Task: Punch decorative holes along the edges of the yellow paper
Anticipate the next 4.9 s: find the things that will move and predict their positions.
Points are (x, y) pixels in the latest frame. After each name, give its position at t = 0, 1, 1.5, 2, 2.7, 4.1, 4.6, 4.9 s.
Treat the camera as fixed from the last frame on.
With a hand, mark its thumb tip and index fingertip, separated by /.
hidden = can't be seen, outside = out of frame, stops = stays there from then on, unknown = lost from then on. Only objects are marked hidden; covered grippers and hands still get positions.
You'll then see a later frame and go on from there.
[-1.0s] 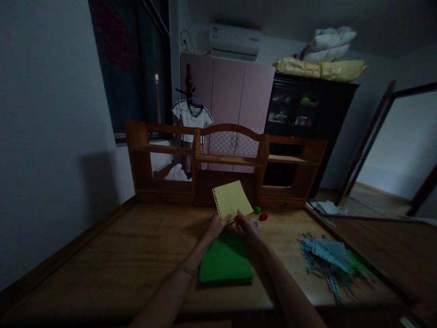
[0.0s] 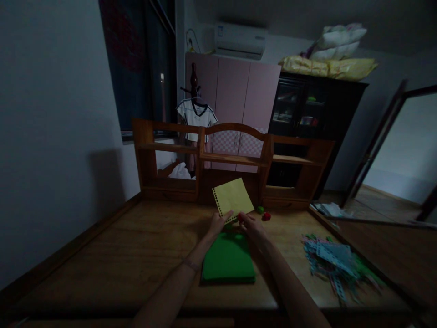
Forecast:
yellow paper sheet: (233, 199) (237, 199) (236, 198) (236, 197) (236, 199) (227, 196) (231, 195) (253, 224)
small red craft punch: (241, 220) (241, 218) (241, 218) (240, 219) (240, 219) (242, 215) (251, 218) hidden
left hand: (233, 212)/(232, 211) (234, 213)/(233, 217) (233, 212)/(233, 216) (233, 212)/(233, 215) (237, 215)/(235, 212) (234, 214)/(231, 210) (231, 213)/(233, 211) (234, 218)/(243, 206)

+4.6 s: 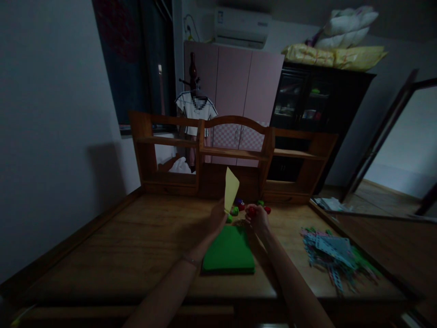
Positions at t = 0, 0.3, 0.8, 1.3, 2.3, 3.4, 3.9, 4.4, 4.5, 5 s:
yellow paper sheet: (231, 190) (253, 218) (244, 228) (239, 221) (237, 230) (238, 242) (240, 241) (239, 239) (239, 236) (234, 225)
left hand: (231, 206)/(233, 205) (234, 212)/(243, 199) (229, 210)/(242, 202) (231, 201)/(230, 203) (234, 208)/(233, 211) (241, 219)/(242, 219) (241, 217)/(241, 220) (239, 216)/(239, 218) (236, 210)/(236, 214) (209, 201)/(213, 205)

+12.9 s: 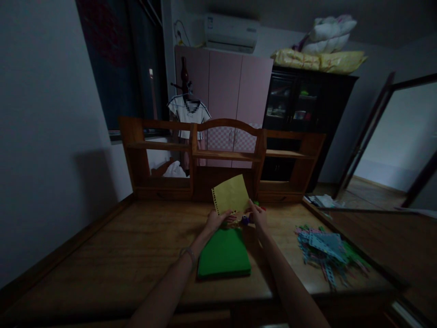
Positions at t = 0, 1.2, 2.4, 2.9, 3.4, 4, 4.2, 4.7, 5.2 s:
yellow paper sheet: (231, 196) (217, 191) (217, 189) (217, 188) (218, 187) (226, 190) (228, 191) (231, 194) (231, 194)
left hand: (232, 210)/(232, 213) (220, 204)/(222, 212) (221, 203)/(222, 208) (220, 202)/(224, 211) (221, 203)/(224, 213) (224, 204)/(225, 207) (225, 205)/(226, 208) (227, 208)/(227, 217) (227, 208)/(227, 216)
right hand: (253, 203)/(249, 211) (257, 205)/(256, 203) (250, 205)/(247, 203) (245, 202)/(240, 205) (237, 209)/(237, 204) (232, 214)/(233, 208) (233, 214)/(233, 209) (237, 209)/(237, 214) (236, 209)/(236, 215)

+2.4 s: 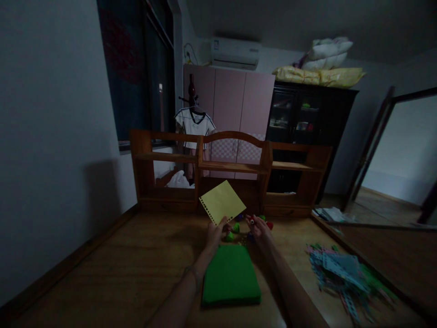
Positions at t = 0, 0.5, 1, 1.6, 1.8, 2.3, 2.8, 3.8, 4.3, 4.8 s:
yellow paper sheet: (223, 202) (223, 201) (225, 200) (232, 203) (234, 204) (237, 207) stops
small pinkish-red craft punch: (251, 222) (247, 223) (245, 224) (240, 225) (239, 224) (242, 226) stops
left hand: (228, 218)/(228, 222) (227, 217)/(230, 226) (227, 218)/(230, 228) (230, 219)/(231, 221) (231, 219)/(232, 223) (234, 223)/(233, 233) (234, 223)/(234, 232) (235, 225)/(235, 227) unknown
right hand: (258, 220)/(255, 217) (253, 217)/(247, 220) (245, 224)/(244, 219) (240, 230)/(240, 223) (240, 230)/(240, 224) (244, 224)/(244, 230) (243, 225)/(243, 231) (244, 225)/(245, 234) unknown

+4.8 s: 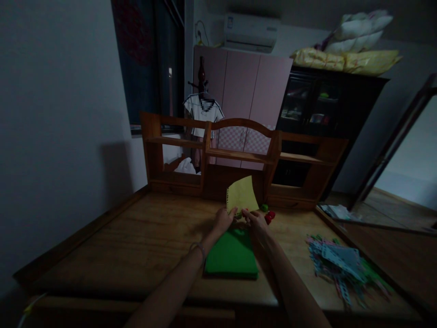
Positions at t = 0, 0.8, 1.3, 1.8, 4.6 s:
yellow paper sheet: (242, 196) (239, 192) (233, 189) (231, 192) (239, 206)
small pinkish-red craft punch: (245, 215) (244, 212) (250, 214) (256, 217) hidden
left hand: (237, 208)/(237, 212) (234, 205)/(235, 215) (229, 203)/(230, 209) (232, 205)/(233, 207) (240, 213)/(241, 214)

